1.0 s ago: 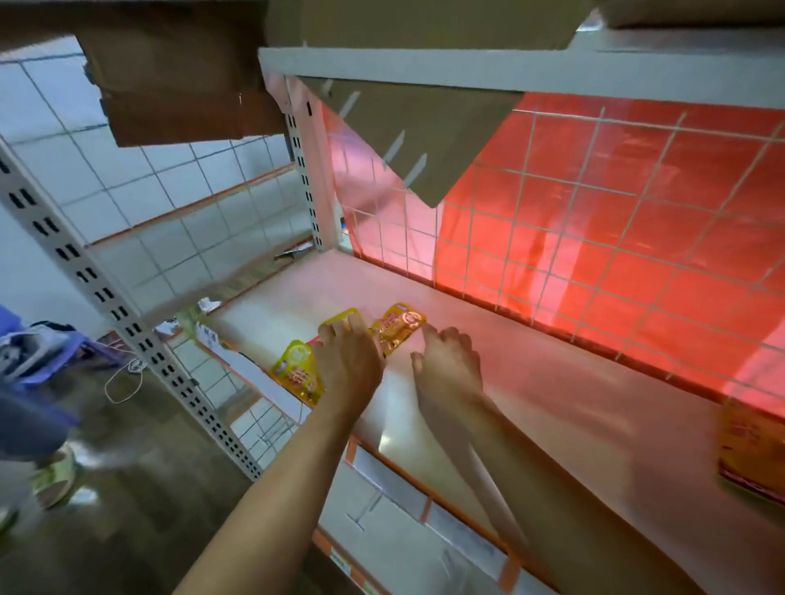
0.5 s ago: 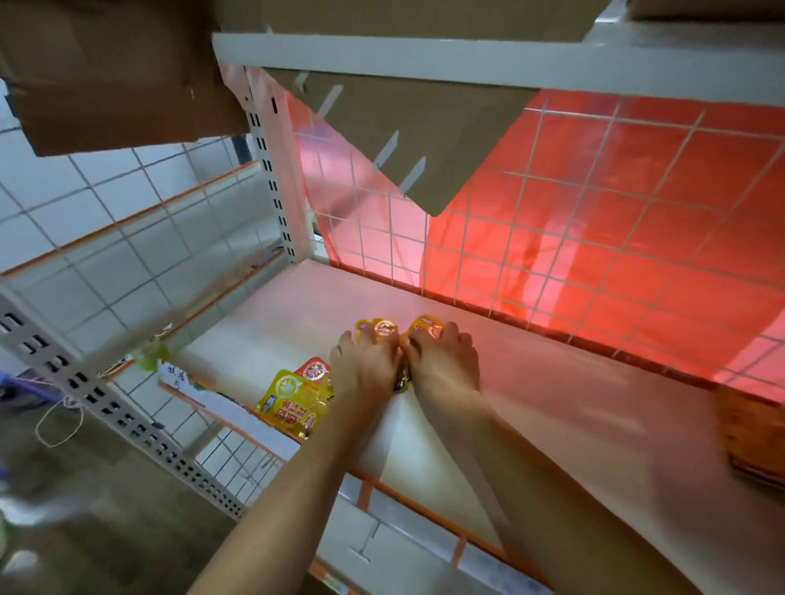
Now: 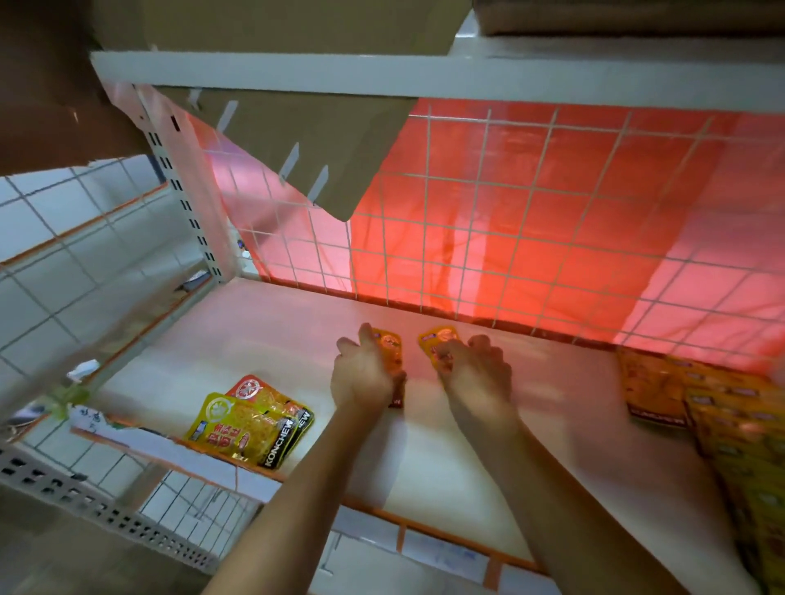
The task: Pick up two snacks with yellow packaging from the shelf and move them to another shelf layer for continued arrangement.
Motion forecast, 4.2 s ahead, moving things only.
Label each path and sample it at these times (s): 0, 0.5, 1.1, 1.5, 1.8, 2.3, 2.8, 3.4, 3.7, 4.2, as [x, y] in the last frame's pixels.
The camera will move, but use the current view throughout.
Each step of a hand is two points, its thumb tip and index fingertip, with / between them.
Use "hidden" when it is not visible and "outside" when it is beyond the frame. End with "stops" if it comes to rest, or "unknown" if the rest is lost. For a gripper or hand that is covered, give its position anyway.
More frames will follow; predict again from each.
yellow snack packet: [390, 363] [538, 370] [686, 402] [687, 410] [704, 384] [704, 384] hidden hidden hidden hidden
yellow snack packet: [440, 351] [573, 403] [764, 425] [751, 426] [719, 412] [665, 430] [655, 409] stops
yellow snack packet: [243, 432] [243, 432] [243, 432] [243, 432] [243, 432] [243, 432] [243, 432] [243, 432] [234, 407] [285, 379]
red and yellow snack packet: [272, 406] [272, 406] [272, 406] [272, 406] [272, 406] [272, 406] [272, 406] [272, 406] [267, 396] [317, 377]
left hand: [404, 370]/[369, 334] [526, 359]/[518, 341] [663, 405]/[654, 378] [670, 410]/[656, 383] [713, 400]/[690, 365] [675, 418]/[640, 378] [624, 392]/[602, 368] [320, 407]/[308, 381] [265, 418]/[221, 422] [298, 403]/[281, 381]
right hand: [442, 363]/[440, 350] [579, 381]/[596, 375] outside [775, 390]/[784, 397] [748, 385]/[757, 383] [734, 419]/[732, 392] [664, 403]/[663, 377] [370, 405]/[361, 376] [290, 411]/[291, 394] [309, 400]/[302, 405]

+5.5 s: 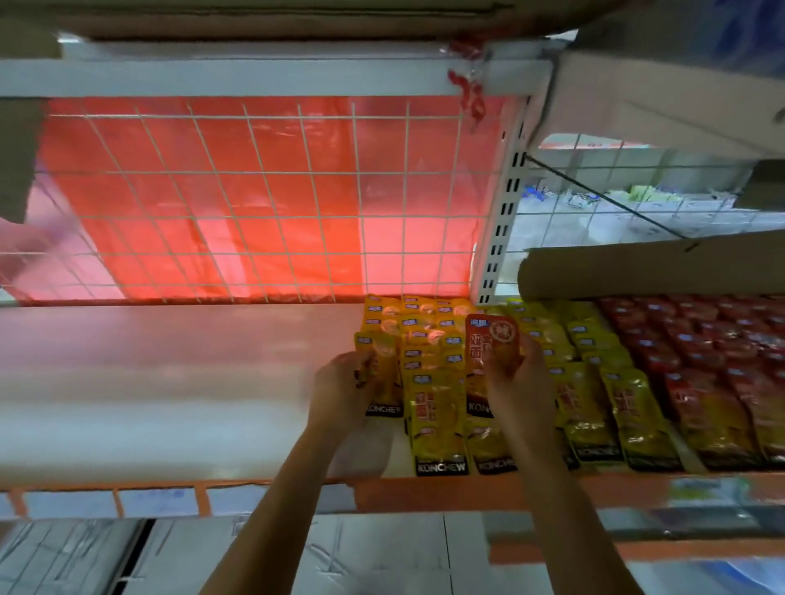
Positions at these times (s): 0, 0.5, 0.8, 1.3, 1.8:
red and yellow snack packet: [489, 362] [532, 392] [602, 396] [777, 397] outside
left hand: [378, 378]/[375, 351] [405, 362]/[401, 341] [540, 370]/[532, 340] [752, 405]/[757, 357] outside
right hand: [486, 348]/[515, 322] [542, 367]/[566, 350] [639, 379]/[644, 361] outside outside

